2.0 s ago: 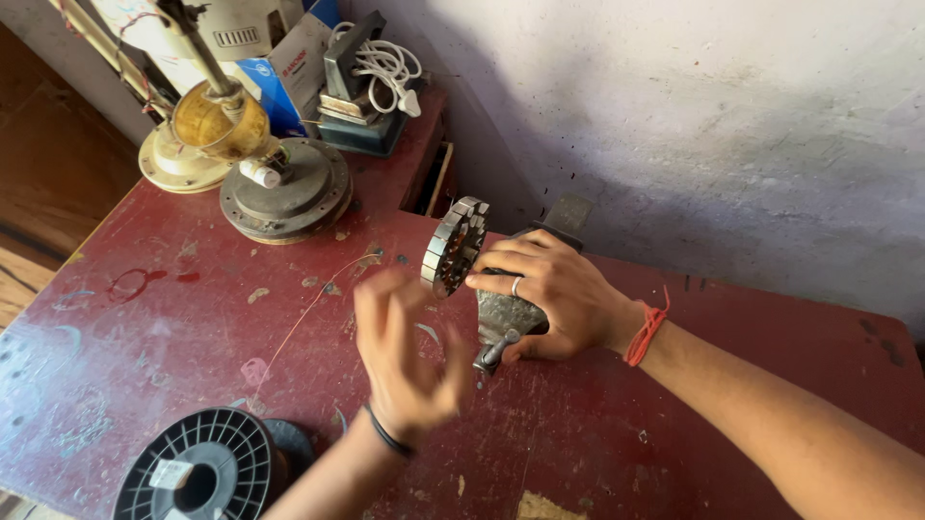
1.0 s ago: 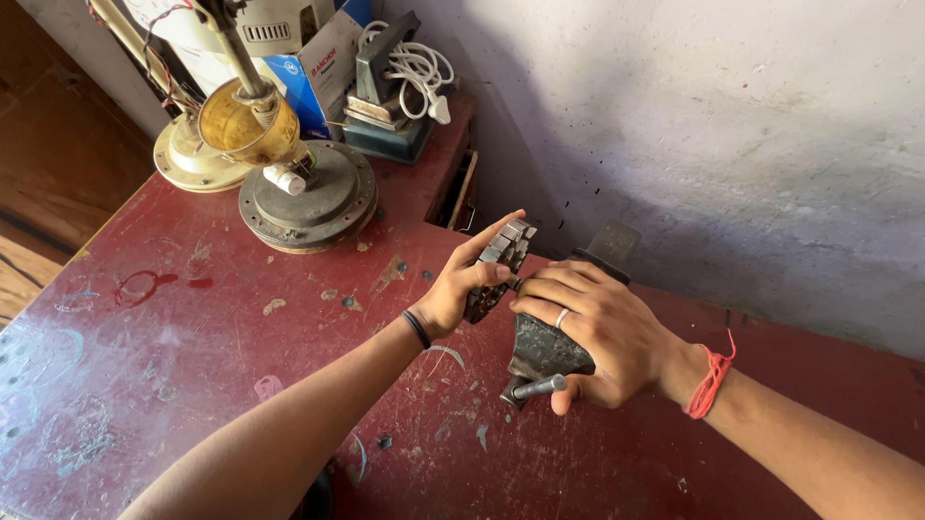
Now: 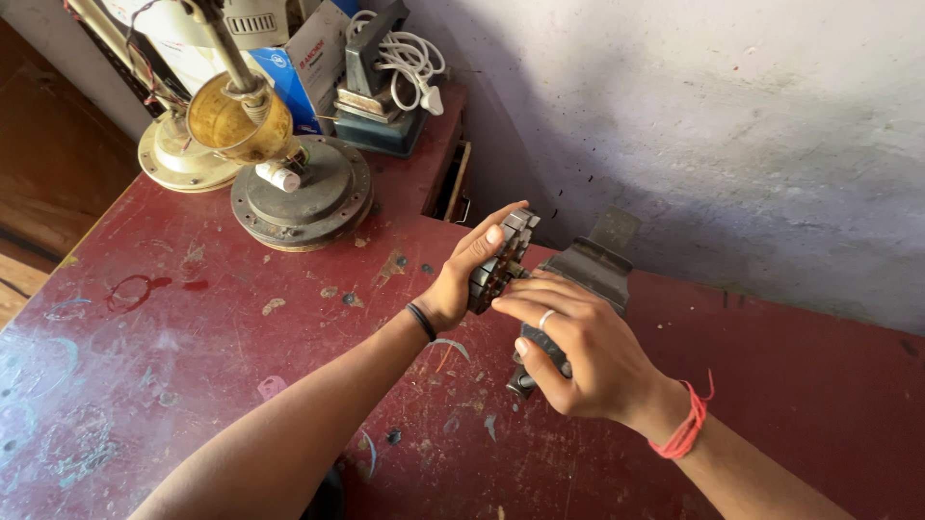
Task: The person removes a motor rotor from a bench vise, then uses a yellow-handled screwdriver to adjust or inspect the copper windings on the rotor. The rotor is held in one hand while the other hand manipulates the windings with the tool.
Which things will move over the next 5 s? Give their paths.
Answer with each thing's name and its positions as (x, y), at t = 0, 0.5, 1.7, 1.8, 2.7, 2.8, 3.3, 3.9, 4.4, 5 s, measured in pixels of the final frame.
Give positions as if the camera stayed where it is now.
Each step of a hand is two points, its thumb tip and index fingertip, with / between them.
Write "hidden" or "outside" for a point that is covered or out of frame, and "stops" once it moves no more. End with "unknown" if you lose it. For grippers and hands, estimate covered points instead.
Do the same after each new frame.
round motor rotor with copper windings and shaft: (503, 260) (507, 262) (504, 270) (502, 271) (504, 275) (504, 276) (505, 282) (456, 249) (448, 245) (446, 247)
left hand: (499, 232)/(525, 205) (506, 233)/(532, 210) (504, 238)/(528, 213) (503, 238)/(527, 213) (505, 237)/(533, 219) (506, 237)/(532, 222) (509, 233)/(533, 228) (444, 197)/(473, 214) (406, 196)/(448, 206) (403, 199)/(440, 209)
right hand: (519, 350)/(499, 307) (519, 366)/(497, 325) (501, 356)/(509, 346) (514, 371)/(521, 345) (481, 362)/(489, 363) (471, 357)/(481, 360) (503, 406)/(515, 387) (521, 395)/(568, 381) (519, 374)/(557, 366) (654, 376)/(684, 354)

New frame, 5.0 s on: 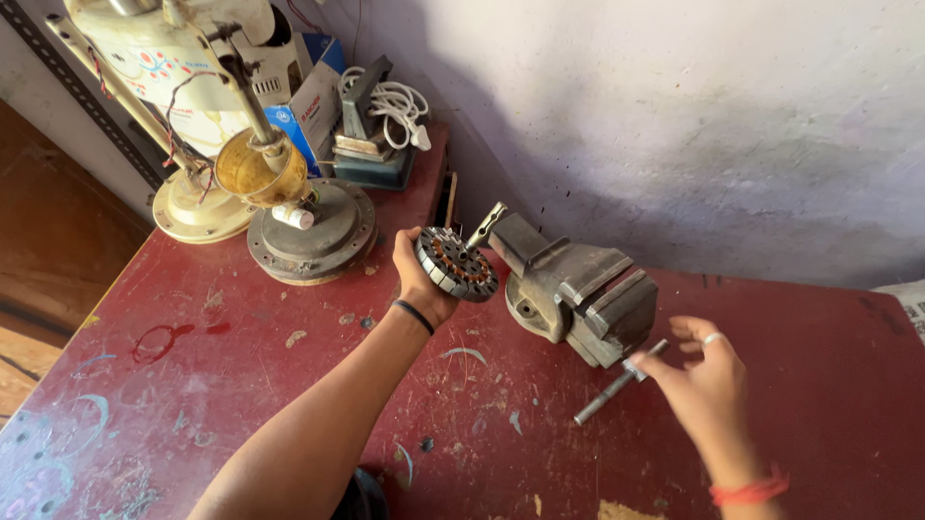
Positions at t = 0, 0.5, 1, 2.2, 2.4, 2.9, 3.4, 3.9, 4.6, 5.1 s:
round motor rotor with copper windings and shaft: (457, 264) (516, 301) (512, 400) (479, 416) stops
grey metal bench vise: (578, 289) (599, 309) stops
left hand: (416, 227)/(448, 233) (461, 260)/(511, 255) (487, 307)/(522, 334) (515, 385)/(527, 353) (502, 398)/(515, 362) (485, 388)/(508, 351) (486, 387)/(506, 358) (483, 387)/(509, 360) (487, 392)/(511, 365) (494, 394)/(512, 385)
right hand: (650, 350)/(672, 327) (611, 348)/(560, 349) (571, 415)/(551, 409) (528, 418)/(527, 407) (526, 424)/(534, 407) (505, 406)/(522, 387) stops

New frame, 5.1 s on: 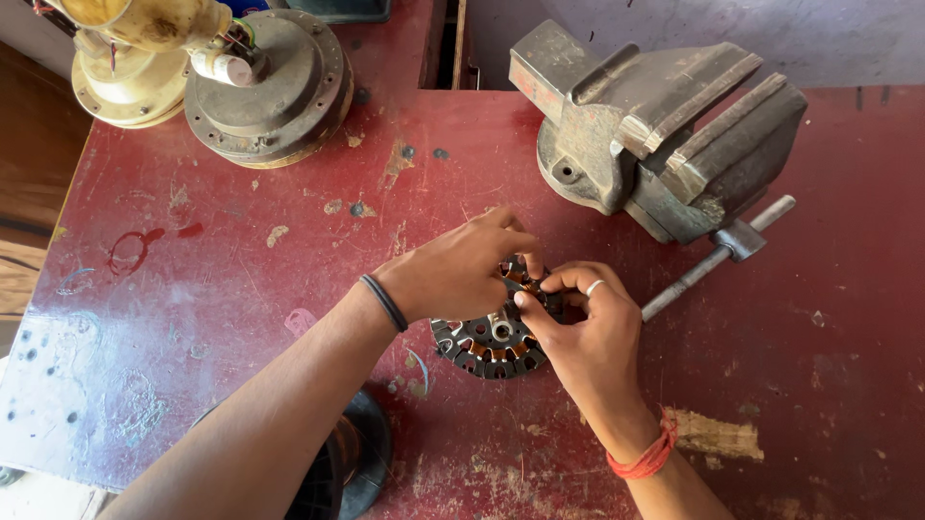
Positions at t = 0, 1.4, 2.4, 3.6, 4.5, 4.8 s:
round motor rotor with copper windings and shaft: (494, 321) (492, 325) (526, 248) (528, 251) (542, 256) (541, 255)
left hand: (508, 292)/(532, 278) (514, 298)/(542, 216) (528, 242)/(546, 148) (526, 241)/(534, 162) (547, 253)/(558, 185) (542, 252)/(554, 183)
right hand: (522, 299)/(542, 288) (523, 303)/(539, 286) (541, 242)/(556, 224) (554, 246)/(569, 223) (556, 260)/(573, 244) (558, 259)/(573, 241)

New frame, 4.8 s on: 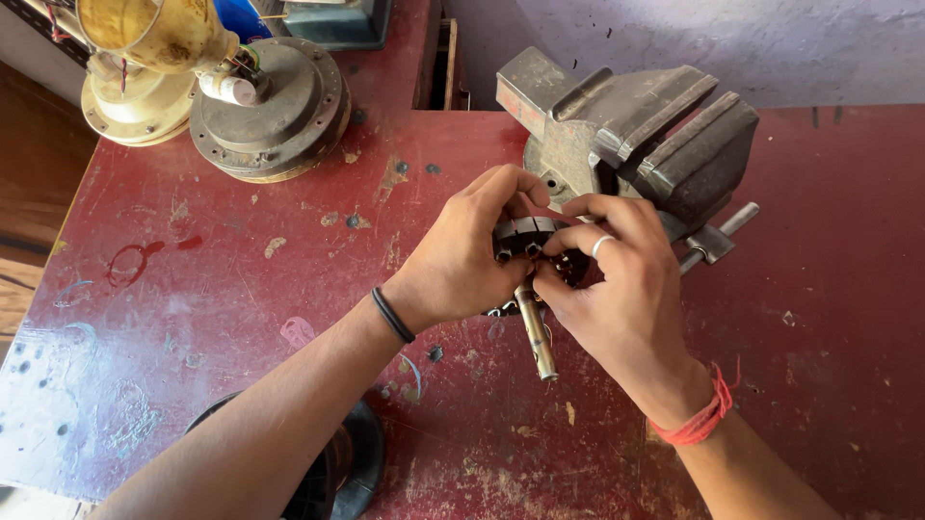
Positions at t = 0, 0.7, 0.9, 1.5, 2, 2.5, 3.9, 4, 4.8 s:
left hand: (529, 262)/(539, 198) (517, 249)/(533, 206) (512, 251)/(535, 216) (523, 248)/(532, 230) (522, 244)/(533, 226) (505, 243)/(518, 236) (516, 252)/(531, 199) (517, 251)/(534, 192) (518, 259)/(537, 207)
right hand: (544, 268)/(557, 251) (546, 258)/(572, 228) (543, 259)/(568, 232) (543, 259)/(564, 241) (540, 258)/(559, 241) (538, 259)/(556, 248) (536, 258)/(547, 244) (536, 258)/(549, 245) (533, 272)/(548, 255)

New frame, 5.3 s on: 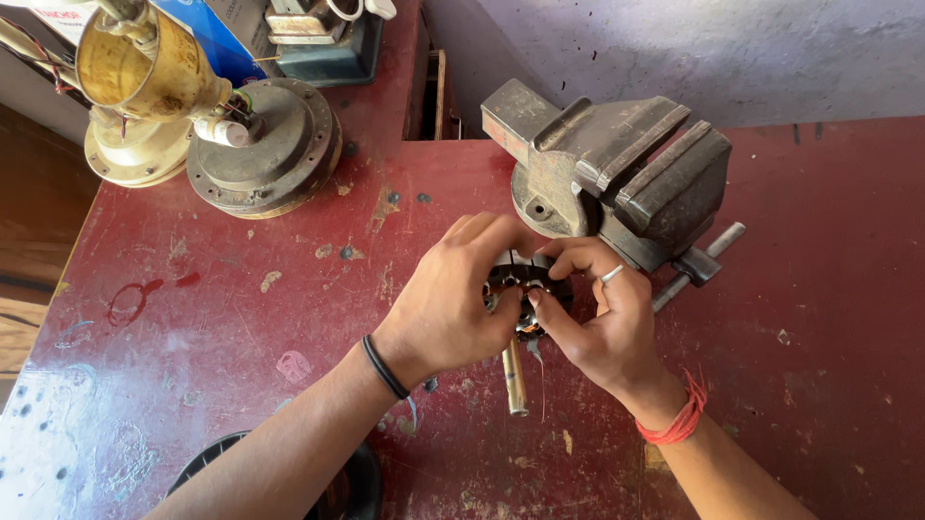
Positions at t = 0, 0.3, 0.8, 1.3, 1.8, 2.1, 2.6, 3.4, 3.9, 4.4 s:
left hand: (505, 292)/(522, 252) (509, 295)/(532, 250) (519, 290)/(532, 271) (514, 293)/(517, 279) (515, 304)/(520, 288) (507, 300)/(510, 284) (504, 277)/(508, 261) (503, 283)/(504, 243) (511, 284)/(528, 257) (511, 270)/(499, 245)
right hand: (533, 295)/(552, 273) (537, 292)/(560, 259) (536, 285)/(574, 268) (533, 291)/(571, 276) (527, 304)/(561, 283) (528, 300)/(554, 279) (528, 285)/(547, 270) (528, 289)/(555, 278) (532, 282)/(555, 274) (540, 280)/(563, 245)

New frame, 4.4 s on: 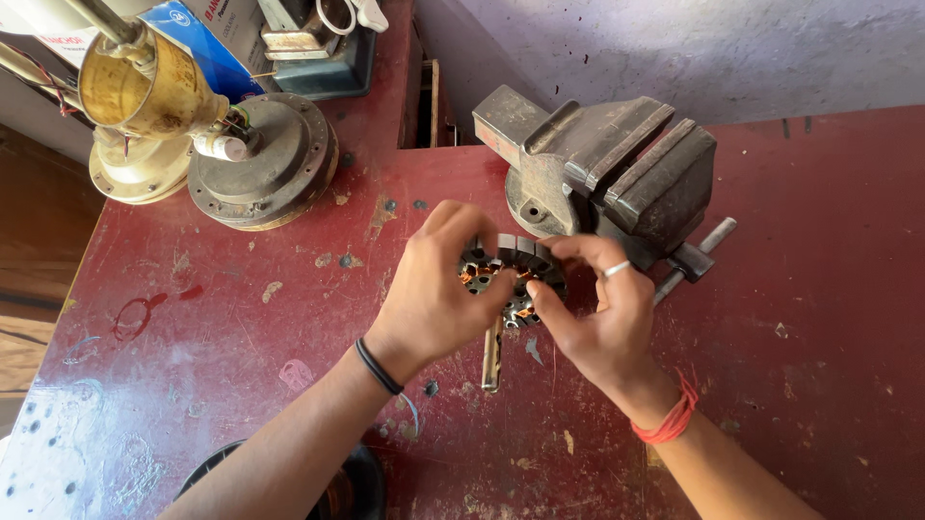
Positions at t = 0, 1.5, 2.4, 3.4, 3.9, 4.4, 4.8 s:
round motor rotor with copper windings and shaft: (510, 283) (490, 276) (500, 286) (507, 292) (506, 291) (501, 285) (497, 279)
left hand: (502, 273)/(490, 248) (489, 262)/(483, 230) (517, 301)/(521, 251) (511, 307)/(515, 270) (512, 305)/(513, 269) (494, 288)/(498, 259) (479, 282)/(498, 235)
right hand: (531, 281)/(552, 246) (512, 302)/(523, 267) (519, 296)/(532, 278) (522, 300)/(534, 287) (521, 301)/(533, 287) (524, 296)/(530, 272) (511, 300)/(528, 238)

